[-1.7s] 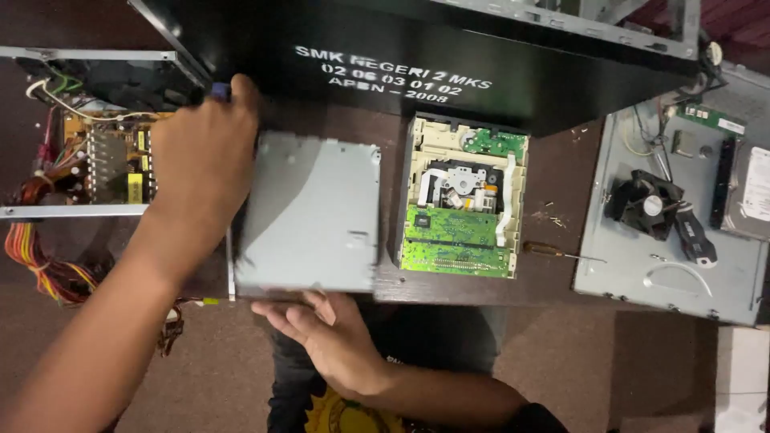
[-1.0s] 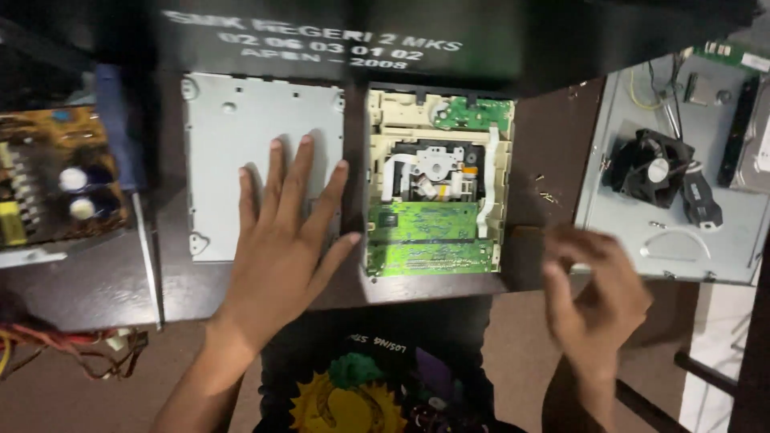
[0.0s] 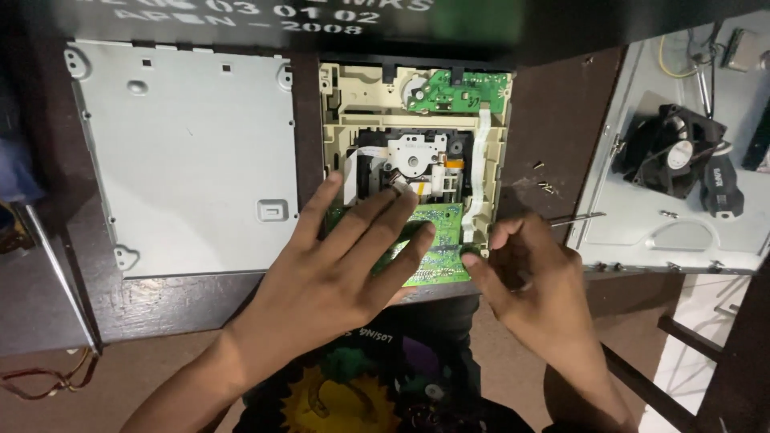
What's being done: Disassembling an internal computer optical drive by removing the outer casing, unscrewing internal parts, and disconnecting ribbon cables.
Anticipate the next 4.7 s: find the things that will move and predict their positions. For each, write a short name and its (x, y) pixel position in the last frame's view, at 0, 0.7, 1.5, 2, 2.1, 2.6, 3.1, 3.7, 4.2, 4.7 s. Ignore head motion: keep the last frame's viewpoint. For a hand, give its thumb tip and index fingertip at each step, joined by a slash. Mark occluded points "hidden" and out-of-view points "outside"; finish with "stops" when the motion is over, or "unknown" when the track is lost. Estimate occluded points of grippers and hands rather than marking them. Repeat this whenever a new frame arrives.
large green circuit board: (402, 245) (408, 247) (410, 247) (413, 265) (415, 266) (414, 261) (417, 259) (415, 262) (423, 257) (425, 260)
long white ribbon cable: (478, 174) (478, 174) (486, 174) (501, 168) (499, 169) (494, 159) (489, 150) stops
left hand: (409, 254)/(425, 232) (426, 293)/(428, 232) (423, 268)/(431, 237) (435, 296)/(440, 256) (442, 298)/(440, 257) (427, 282)/(435, 251) (423, 276)/(432, 250) (425, 284)/(435, 252) (440, 285)/(436, 245) (437, 285)/(436, 251)
right hand: (470, 259)/(496, 251) (468, 262)/(497, 255) (472, 244)/(479, 268) (489, 212)/(488, 246) (492, 221)/(495, 243) (377, 216)/(353, 179) (375, 207)/(352, 181) (379, 194)/(377, 174) (396, 208)/(396, 201) (439, 214)/(423, 168)

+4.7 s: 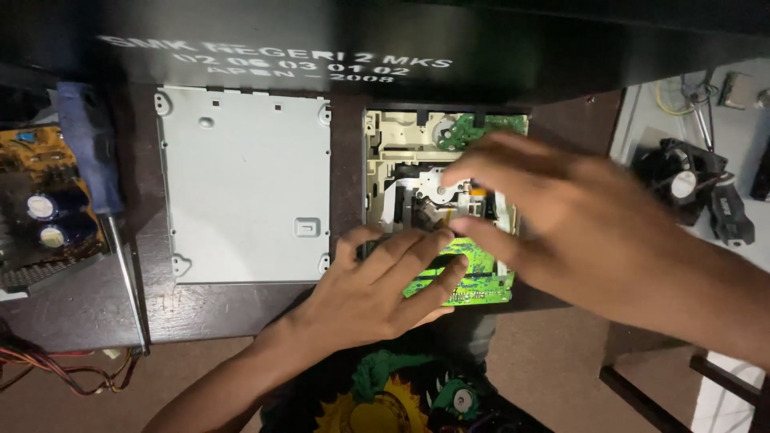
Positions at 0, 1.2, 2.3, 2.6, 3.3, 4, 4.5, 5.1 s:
large green circuit board: (446, 271) (209, 160) (196, 161) stops
small amber-handled screwdriver: (568, 246) (568, 246) (568, 246) (569, 251) (609, 260) (505, 184) (498, 194) (500, 188)
left hand: (456, 295)/(457, 262) (192, 175)/(135, 119) (316, 249)/(285, 212) (433, 259)/(452, 250) (412, 207)/(417, 208) (439, 235)/(431, 201) (450, 189)/(452, 206) (457, 173)/(443, 206)
right hand: (461, 227)/(447, 186) (591, 273)/(596, 247) (553, 260)/(555, 241) (547, 257)/(540, 250) (660, 274)/(702, 254) (545, 188)/(586, 166) (530, 196)/(553, 173) (505, 195)/(571, 185)

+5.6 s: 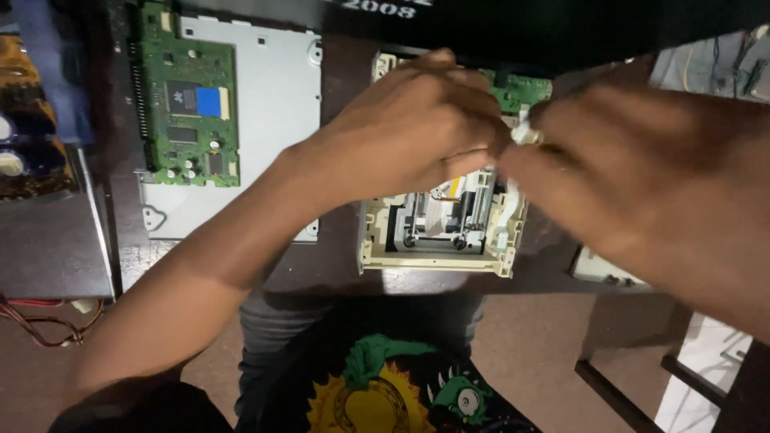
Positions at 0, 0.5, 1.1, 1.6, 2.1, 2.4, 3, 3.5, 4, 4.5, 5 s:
small amber-handled screwdriver: hidden hidden hidden (528, 144) (701, 187) (686, 208) (535, 165) (488, 147) (483, 149) (455, 156) (457, 159)
left hand: (501, 155)/(465, 165) (491, 171)/(474, 166) (491, 171)/(461, 166) (444, 146)/(451, 152) (426, 115)/(410, 147) (286, 147)/(273, 147) (450, 176)/(470, 151) (442, 160)/(423, 167) (443, 174)/(431, 167) (444, 173)/(415, 159) (438, 162)/(427, 165)
right hand: (546, 175)/(540, 151) (509, 164)/(519, 193) (536, 155)/(535, 191) (542, 151)/(572, 163) (694, 203)/(699, 178) (718, 219)/(708, 214) (525, 150)/(544, 147) (484, 137)/(488, 141) (481, 141)/(487, 137) (446, 187)/(514, 149) (511, 163)/(475, 130)

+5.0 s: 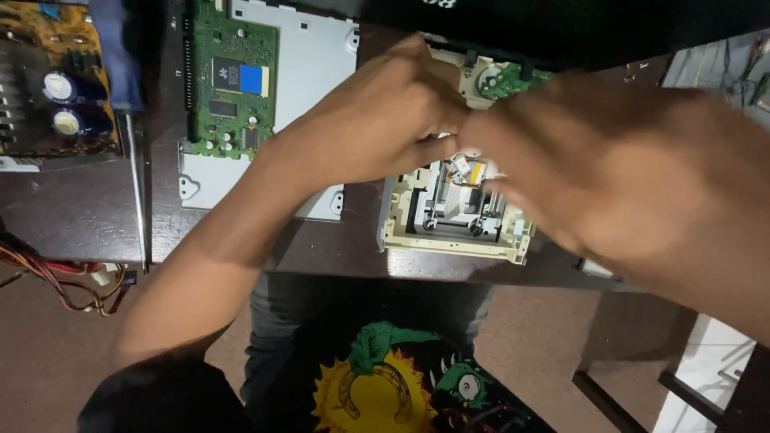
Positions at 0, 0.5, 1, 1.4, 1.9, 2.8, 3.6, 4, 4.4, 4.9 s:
small amber-handled screwdriver: (482, 142) (484, 145) (486, 147) (483, 145) (480, 143) (490, 125) (639, 152) (659, 211) (537, 159) (466, 156)
left hand: (461, 147)/(451, 148) (463, 159)/(429, 165) (480, 157)/(454, 149) (464, 153)/(415, 155) (480, 157)/(465, 159) (491, 149)/(459, 144) (453, 137)/(440, 138) (288, 120)/(286, 135) (522, 216)/(518, 159) (461, 153)/(458, 150)
right hand: (535, 145)/(503, 112) (509, 175)/(496, 182) (524, 149)/(567, 156) (499, 171)/(529, 205) (489, 158)/(569, 171) (556, 137)/(480, 100) (640, 168)/(638, 148) (624, 386)/(675, 214) (534, 193)/(558, 134) (517, 160)/(520, 147)

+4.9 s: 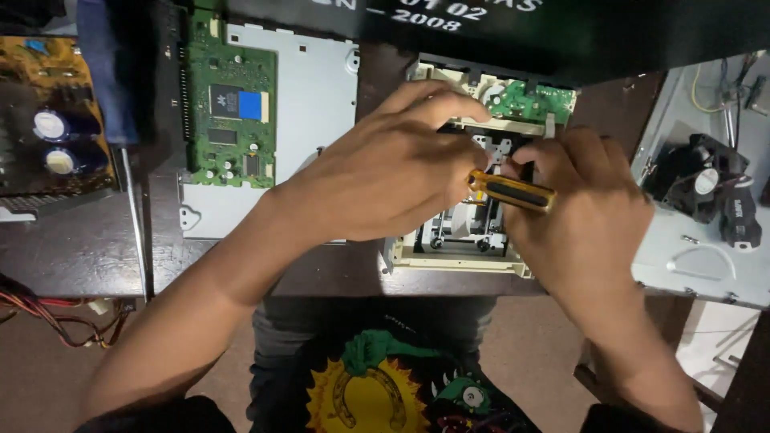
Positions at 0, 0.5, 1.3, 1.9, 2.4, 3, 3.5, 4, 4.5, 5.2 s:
small amber-handled screwdriver: (479, 180) (485, 185) (489, 188) (491, 156) (528, 166) (510, 125) (518, 141) (534, 156) (554, 154) (559, 169)
spindle motor on metal bracket with ribbon: (487, 149) (487, 149) (487, 149) hidden hidden hidden hidden hidden hidden (544, 160)
left hand: (475, 179)/(468, 173) (475, 189)/(469, 166) (471, 185)/(462, 170) (483, 165)/(479, 150) (526, 174)/(490, 151) (507, 148)/(486, 134) (448, 159)/(488, 142) (459, 148)/(507, 137) (492, 160)/(532, 133) (494, 185)/(535, 159)
right hand: (525, 176)/(527, 164) (519, 157)/(527, 159) (516, 164)/(527, 164) (525, 159)/(526, 154) (511, 164)/(522, 160) (522, 157)/(528, 154) (527, 160)/(534, 153) (526, 160)/(538, 142) (531, 161)/(549, 161) (535, 152)/(550, 165)

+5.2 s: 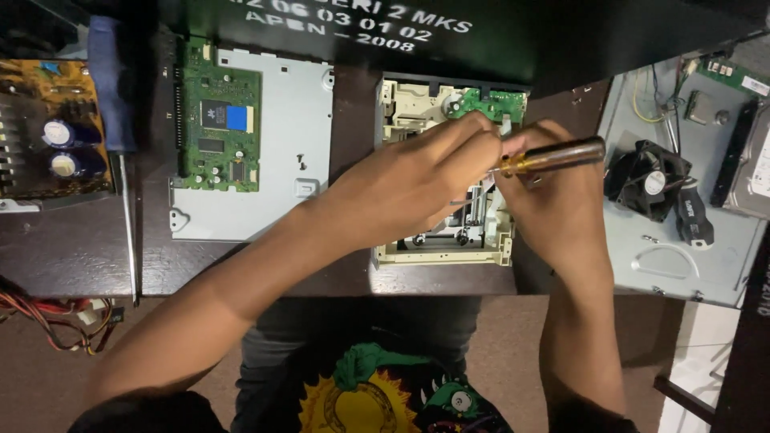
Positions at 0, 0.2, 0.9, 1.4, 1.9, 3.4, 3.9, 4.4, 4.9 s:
small amber-handled screwdriver: (509, 166) (512, 176) (519, 170) (501, 142) (494, 127) (594, 74) (498, 109) (496, 113) (528, 162)
spindle motor on metal bracket with ribbon: (498, 160) (510, 161) (499, 176) (476, 174) (472, 174) (598, 224) (656, 251) (637, 237) (658, 246)
left hand: (457, 184)/(486, 156) (440, 167)/(487, 168) (473, 190)/(505, 153) (460, 201)/(478, 165) (465, 197)/(481, 155) (584, 211)/(610, 123) (470, 162)/(485, 126) (472, 174)/(478, 137) (508, 174)/(506, 186)
right hand: (493, 155)/(506, 165) (495, 169)/(497, 150) (509, 167)/(529, 175) (496, 157)/(500, 163) (495, 160)/(492, 162) (587, 244)/(619, 207) (668, 272)/(675, 233) (624, 250)/(644, 224) (676, 298)/(744, 241)

